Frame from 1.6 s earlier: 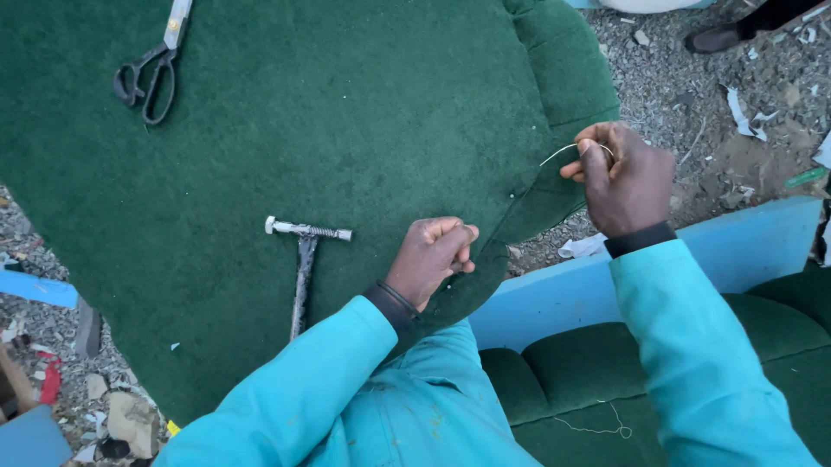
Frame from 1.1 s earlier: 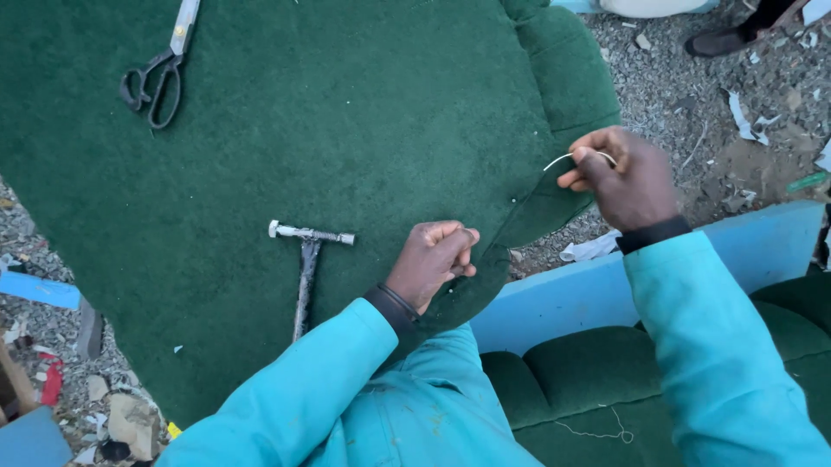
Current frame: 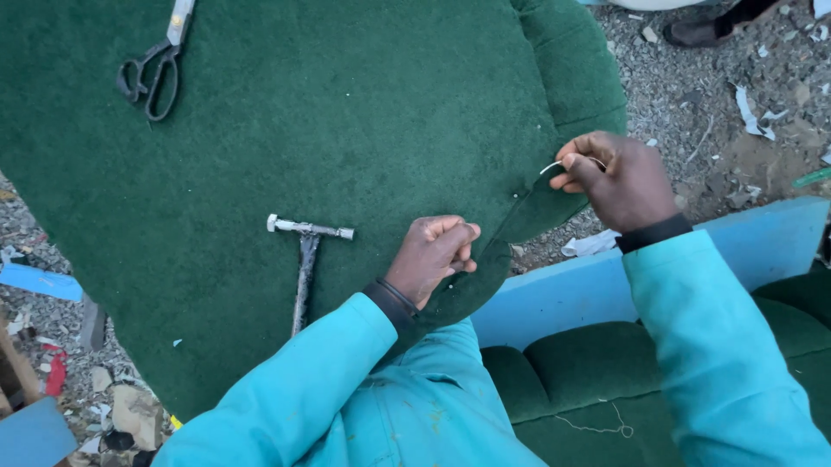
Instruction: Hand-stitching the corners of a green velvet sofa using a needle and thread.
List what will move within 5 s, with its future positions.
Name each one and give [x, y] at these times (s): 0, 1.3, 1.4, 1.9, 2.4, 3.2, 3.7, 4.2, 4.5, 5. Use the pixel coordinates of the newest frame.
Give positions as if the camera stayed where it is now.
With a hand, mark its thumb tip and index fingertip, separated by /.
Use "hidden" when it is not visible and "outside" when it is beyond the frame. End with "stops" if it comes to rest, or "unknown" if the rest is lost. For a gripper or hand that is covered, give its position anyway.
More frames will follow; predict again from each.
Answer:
curved metal needle: [571, 160] [569, 162] [567, 163] [573, 157] [574, 154] [570, 159] [539, 172] [497, 275] [777, 325] [652, 265]
dark green thread: [508, 214] [510, 215] [511, 215] [512, 214] [513, 211] [535, 200] [523, 231] [534, 242] [597, 319] [496, 245]
left hand: [476, 230]/[468, 254] [477, 231]/[471, 253] [478, 230]/[471, 252] [477, 228]/[469, 249] [477, 229]/[470, 250] [526, 241]/[513, 238] [523, 206]/[518, 207] [508, 288]/[511, 277] [550, 326]/[505, 291] [472, 275]/[454, 290]
right hand: [570, 158]/[561, 156] [582, 155]/[573, 154] [570, 158]/[562, 158] [578, 152]/[570, 150] [576, 149]/[566, 147] [578, 160]/[587, 154] [548, 161]/[551, 138] [525, 308]/[506, 295] [800, 349]/[785, 340] [587, 249]/[586, 243]

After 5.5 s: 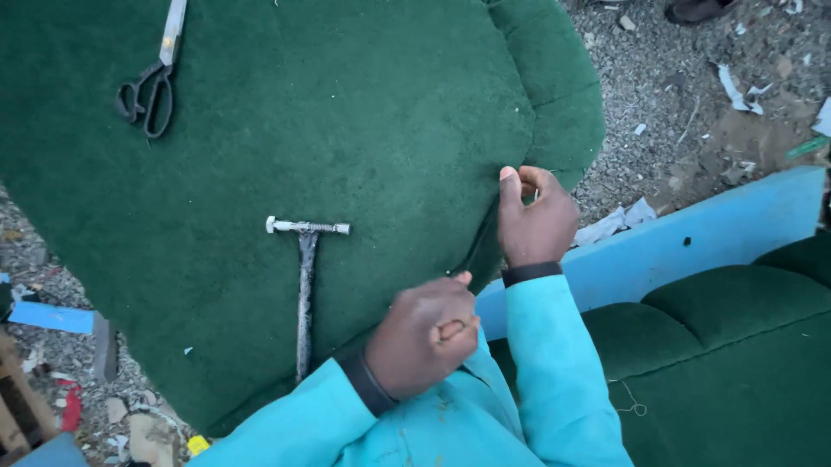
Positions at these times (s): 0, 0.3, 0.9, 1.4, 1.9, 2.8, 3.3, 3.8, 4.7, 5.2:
curved metal needle: [536, 193] [538, 184] [540, 164] [551, 156] [546, 156] [529, 163] [530, 164] [525, 165] [502, 193] [500, 184]
dark green thread: [482, 233] [500, 220] [525, 201] [526, 199] [526, 199] [522, 200] [523, 198] [522, 201] [516, 207] [518, 199]
left hand: [481, 317]/[449, 337] [526, 315]/[512, 310] [569, 243]/[552, 251] [564, 239]/[550, 251] [569, 241]/[549, 253] [566, 242]/[546, 255] [567, 244]/[546, 256] [575, 273]/[557, 273] [479, 199]/[491, 188] [494, 203]/[494, 198]
right hand: [506, 178]/[518, 179] [520, 172]/[524, 179] [547, 160]/[554, 158] [555, 151]/[573, 154] [551, 150]/[570, 154] [544, 154]/[559, 150] [542, 159]/[558, 154] [531, 165]/[540, 161] [518, 177]/[526, 166] [519, 165]/[535, 155]

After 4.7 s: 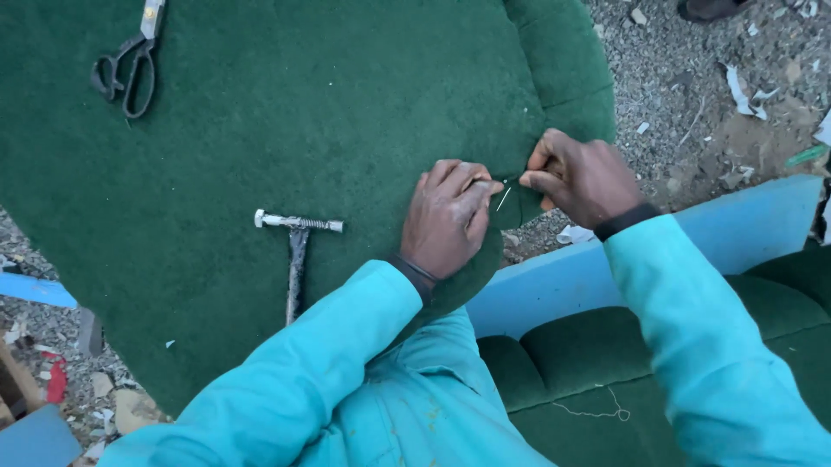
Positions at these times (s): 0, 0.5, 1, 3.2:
curved metal needle: [506, 195] [506, 188] [514, 241] hidden
dark green thread: [519, 210] [524, 204] [530, 196] hidden
small metal hammer: [296, 256] [296, 256] [296, 256] [415, 136]
left hand: [483, 201]/[496, 191] [499, 207]/[499, 201] [530, 277]/[537, 246] [491, 318]/[500, 285]
right hand: [523, 179]/[533, 168] [525, 167]/[543, 157] [554, 265]/[544, 259] [410, 117]/[400, 112]

